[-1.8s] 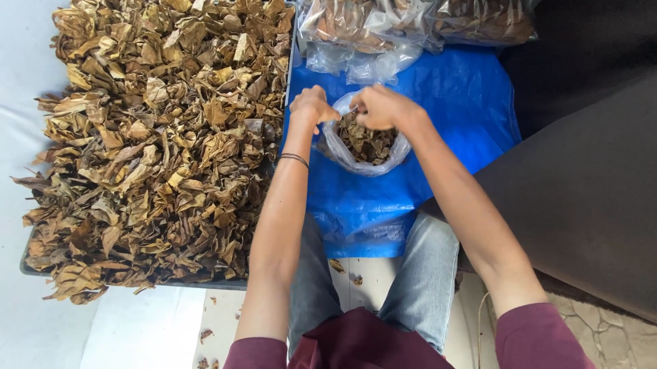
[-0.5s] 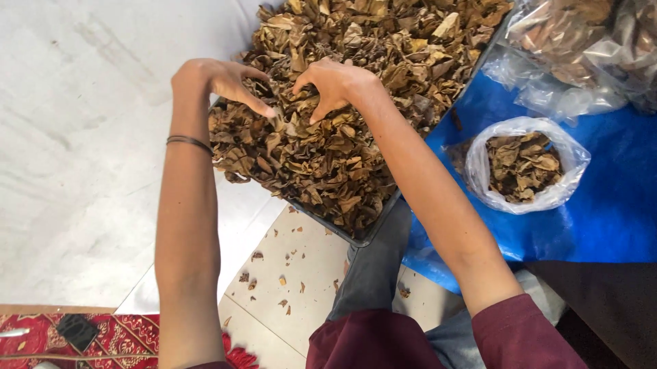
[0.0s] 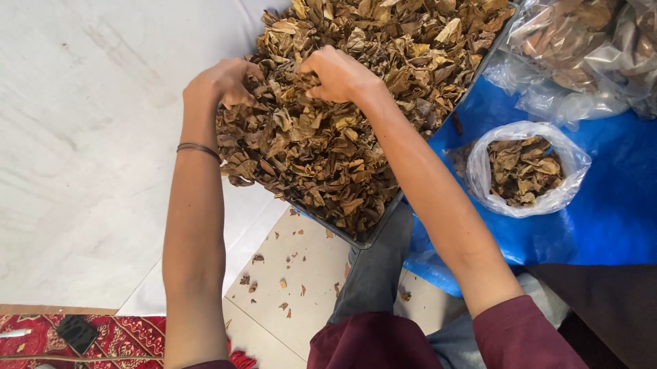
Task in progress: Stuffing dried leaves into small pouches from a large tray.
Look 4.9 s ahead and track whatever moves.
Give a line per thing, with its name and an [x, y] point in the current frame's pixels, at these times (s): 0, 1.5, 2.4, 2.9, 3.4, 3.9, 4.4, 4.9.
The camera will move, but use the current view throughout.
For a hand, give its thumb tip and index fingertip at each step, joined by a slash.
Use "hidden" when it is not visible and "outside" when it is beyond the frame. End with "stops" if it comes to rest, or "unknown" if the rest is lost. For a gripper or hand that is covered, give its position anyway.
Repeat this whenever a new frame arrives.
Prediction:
open clear plastic pouch of leaves: [527, 169] [527, 169] [527, 169] [527, 169] [527, 169] [530, 183] [528, 179] [521, 179]
handful of dried leaves with a long leaf: [246, 94] [329, 32] [545, 117] [558, 162] [543, 172] [534, 180] hidden hidden
handful of dried brown leaves: [310, 82] [472, 10] [625, 124] [617, 152] [612, 155] [603, 167] [585, 167] hidden
left hand: [252, 109]/[261, 78] outside [577, 90]/[606, 66] [579, 150]/[594, 128] [539, 157]/[567, 149] [542, 155]/[551, 156] [536, 168]/[565, 149] [543, 164]/[559, 146]
right hand: [312, 95]/[303, 76] [450, 14]/outside [612, 113]/[620, 108] [599, 153]/[617, 144] [599, 155]/[605, 149] [594, 173]/[604, 155] [580, 177]/[592, 159] [564, 173]/[566, 164]

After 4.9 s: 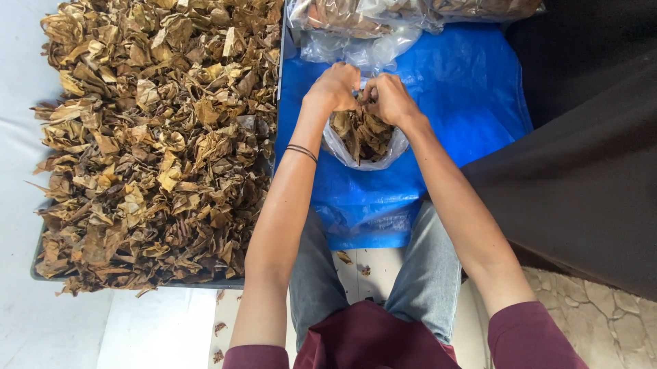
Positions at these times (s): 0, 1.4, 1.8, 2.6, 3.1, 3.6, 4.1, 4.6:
left hand: [352, 113]/[354, 93] [344, 121]/[341, 104] [337, 111]/[344, 99] [327, 118]/[328, 105] [328, 115]/[326, 107] [326, 116]/[322, 108] [335, 111]/[320, 108] [315, 89]/[306, 82]
right hand: [372, 111]/[367, 103] [356, 123]/[356, 118] [357, 124]/[359, 118] [348, 127]/[357, 117] [352, 131]/[355, 127] [355, 132]/[351, 122] [353, 130]/[352, 119] [339, 96]/[335, 91]

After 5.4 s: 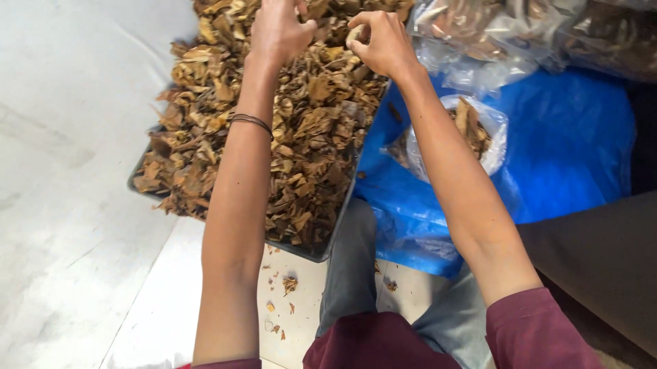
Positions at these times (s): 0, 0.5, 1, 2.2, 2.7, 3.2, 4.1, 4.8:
handful of dried brown leaves: hidden hidden hidden [187, 98] [188, 100] [167, 81] [313, 9] [470, 81]
handful of dried brown leaves: hidden hidden hidden [228, 90] [236, 87] [243, 59] [378, 27] [495, 100]
left hand: [305, 27]/[299, 19] [213, 51]/[209, 42] [195, 106]/[172, 83] [201, 109]/[184, 95] [204, 110]/[190, 94] [173, 91]/[172, 69] [319, 16]/outside [468, 83]/[479, 71]
right hand: [354, 40]/[353, 26] [300, 47]/[295, 23] [262, 72]/[254, 47] [235, 101]/[224, 80] [242, 89]/[232, 85] [253, 68]/[233, 54] [377, 34]/[374, 18] [490, 107]/[488, 93]

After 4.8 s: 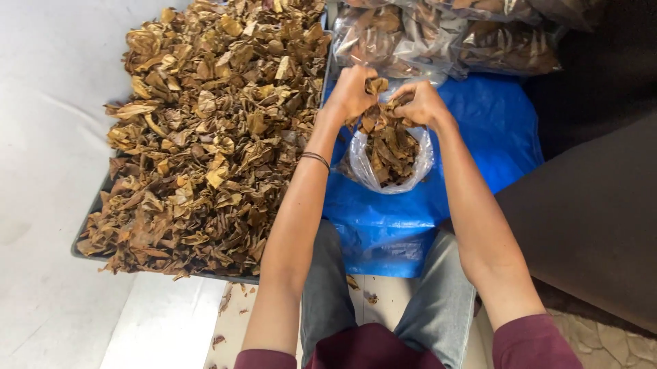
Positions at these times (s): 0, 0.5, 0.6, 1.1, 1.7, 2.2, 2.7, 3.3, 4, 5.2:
handful of dried brown leaves: [372, 97] [387, 123] [390, 125] hidden hidden hidden hidden hidden hidden hidden
left hand: [371, 99]/[377, 87] [391, 128]/[390, 118] [393, 132]/[391, 124] [393, 147]/[391, 133] [395, 151]/[389, 140] [396, 137]/[398, 128] [371, 133]/[362, 108] [362, 136]/[358, 121] [362, 133]/[358, 126] [413, 154]/[406, 148]
right hand: [395, 116]/[391, 104] [399, 127]/[396, 115] [398, 128]/[395, 115] [403, 123]/[395, 112] [400, 145]/[397, 140] [399, 152]/[401, 148] [396, 151]/[396, 149] [387, 151]/[385, 145] [378, 161]/[377, 165] [427, 133]/[433, 131]

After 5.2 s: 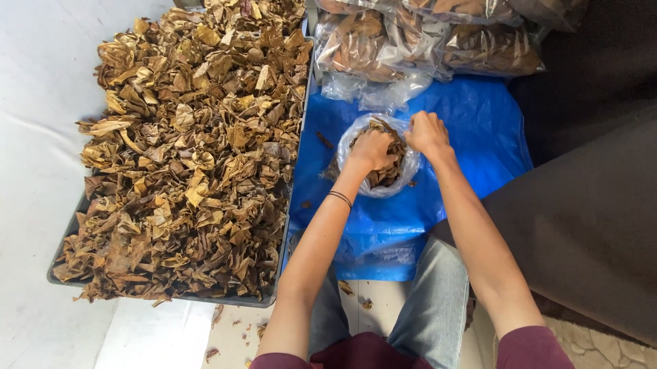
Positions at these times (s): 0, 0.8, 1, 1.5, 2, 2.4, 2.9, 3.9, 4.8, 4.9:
left hand: [392, 156]/[385, 149] [386, 162]/[392, 152] [387, 159]/[392, 150] [401, 147]/[397, 141] [396, 134]/[391, 135] [371, 107]/[375, 105] [274, 102]/[272, 83] [185, 170]/[176, 141] [115, 156]/[118, 153] [106, 155]/[106, 150]
right hand: [406, 134]/[412, 132] [405, 133]/[405, 133] [404, 132]/[404, 133] [408, 126]/[409, 124] [404, 129]/[408, 126] [390, 115]/[396, 109] [296, 107]/[298, 87] [233, 126]/[219, 114] [187, 128]/[173, 108] [184, 131]/[171, 113]

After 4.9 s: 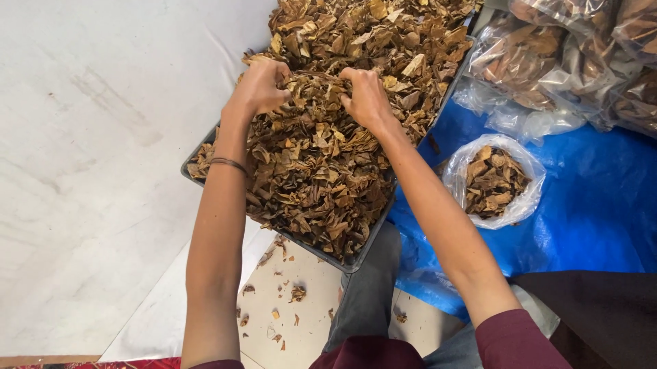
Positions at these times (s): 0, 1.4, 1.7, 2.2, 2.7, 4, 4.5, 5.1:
handful of dried tan leaves: hidden [295, 104] [295, 92] [327, 101] [325, 106] [330, 111] [333, 80] [481, 119]
handful of dried brown leaves: hidden [319, 97] [326, 79] [358, 48] [349, 94] [368, 75] [463, 93] [531, 161]
left hand: [281, 95]/[284, 91] [295, 123]/[293, 103] [291, 108]/[292, 99] [317, 112]/[321, 109] [313, 125]/[312, 117] [323, 130]/[337, 104] [329, 94]/[342, 77] [477, 128]/[485, 114]
right hand: [347, 97]/[343, 75] [318, 105]/[319, 89] [324, 81]/[327, 75] [352, 57]/[352, 42] [348, 109]/[340, 93] [366, 88]/[360, 70] [458, 103]/[458, 86] [530, 173]/[530, 155]

